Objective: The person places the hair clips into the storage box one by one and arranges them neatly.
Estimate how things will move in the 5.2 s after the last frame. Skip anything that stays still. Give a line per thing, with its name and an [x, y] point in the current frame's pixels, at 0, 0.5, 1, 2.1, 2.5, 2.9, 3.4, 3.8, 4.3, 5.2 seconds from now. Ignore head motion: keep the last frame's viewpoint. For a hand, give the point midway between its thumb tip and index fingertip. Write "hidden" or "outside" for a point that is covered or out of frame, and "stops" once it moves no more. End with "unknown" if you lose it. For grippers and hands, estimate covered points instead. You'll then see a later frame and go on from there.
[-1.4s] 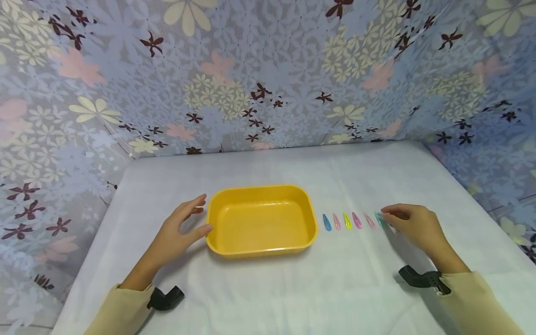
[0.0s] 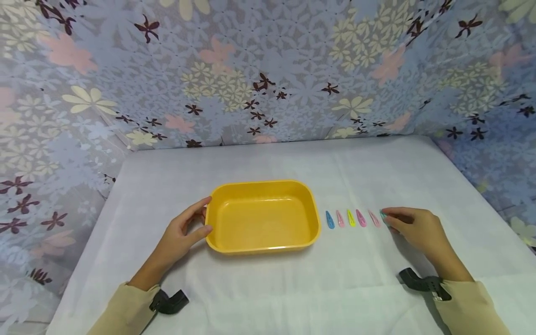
light turquoise hair clip: [384, 218] [384, 218] [378, 211] [269, 202] [244, 213] [229, 226] stops
right hand: [387, 213] [387, 212] [382, 204] [275, 198] [250, 208] [234, 221] [231, 222] [230, 225] [230, 224] [311, 181]

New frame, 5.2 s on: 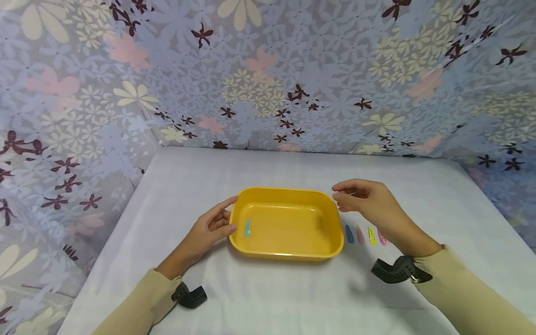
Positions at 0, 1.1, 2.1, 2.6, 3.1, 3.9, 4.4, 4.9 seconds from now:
light pink hair clip: [394, 237] [394, 237] [396, 235] [396, 235] [398, 236] [400, 237] [400, 236] [406, 230]
right hand: [338, 191] [403, 231] [399, 232] [398, 233] [399, 235] [401, 234] [406, 233] [410, 225]

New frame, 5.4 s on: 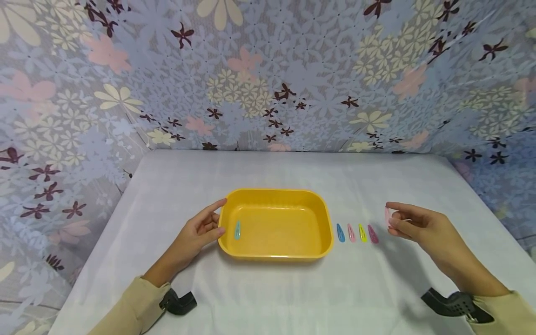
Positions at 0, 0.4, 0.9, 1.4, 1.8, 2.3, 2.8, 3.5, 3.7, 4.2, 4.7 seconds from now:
light pink hair clip: [388, 217] [364, 210] [337, 208] [313, 208] [291, 213] [272, 219] [254, 228] [249, 230] stops
right hand: [394, 211] [370, 204] [342, 203] [317, 203] [298, 209] [278, 215] [258, 224] [253, 229] [253, 230] [252, 226] [278, 198]

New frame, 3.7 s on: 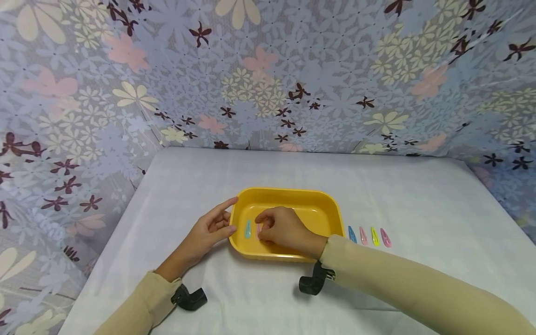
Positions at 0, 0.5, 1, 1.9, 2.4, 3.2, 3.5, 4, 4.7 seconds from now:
right hand: [264, 229] [263, 226] [290, 198] [401, 220] [392, 231] stops

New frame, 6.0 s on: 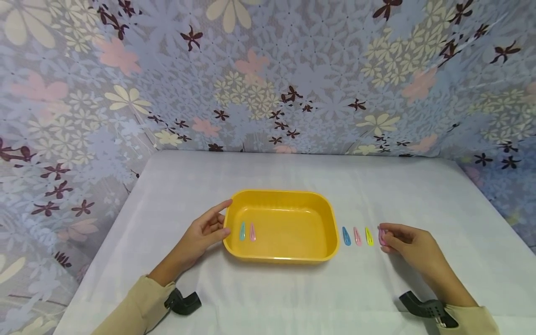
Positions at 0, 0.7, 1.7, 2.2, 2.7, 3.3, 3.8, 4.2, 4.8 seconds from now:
magenta hair clip: [382, 236] [384, 229] [331, 215] [308, 217] [281, 221] [265, 228] [261, 230] stops
right hand: [385, 229] [389, 221] [335, 206] [312, 212] [285, 217] [269, 224] [264, 226] stops

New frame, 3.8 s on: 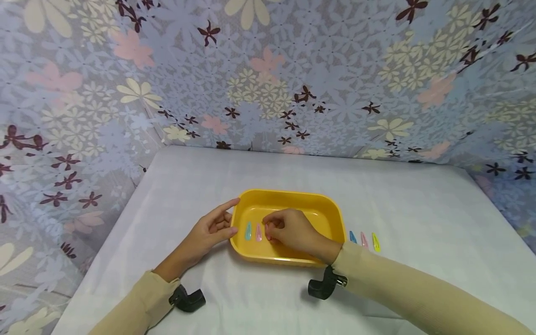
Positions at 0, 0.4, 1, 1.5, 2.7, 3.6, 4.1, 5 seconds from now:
right hand: [272, 227] [273, 228] [273, 229] [283, 208] [388, 230] [381, 240] [379, 238] [375, 238]

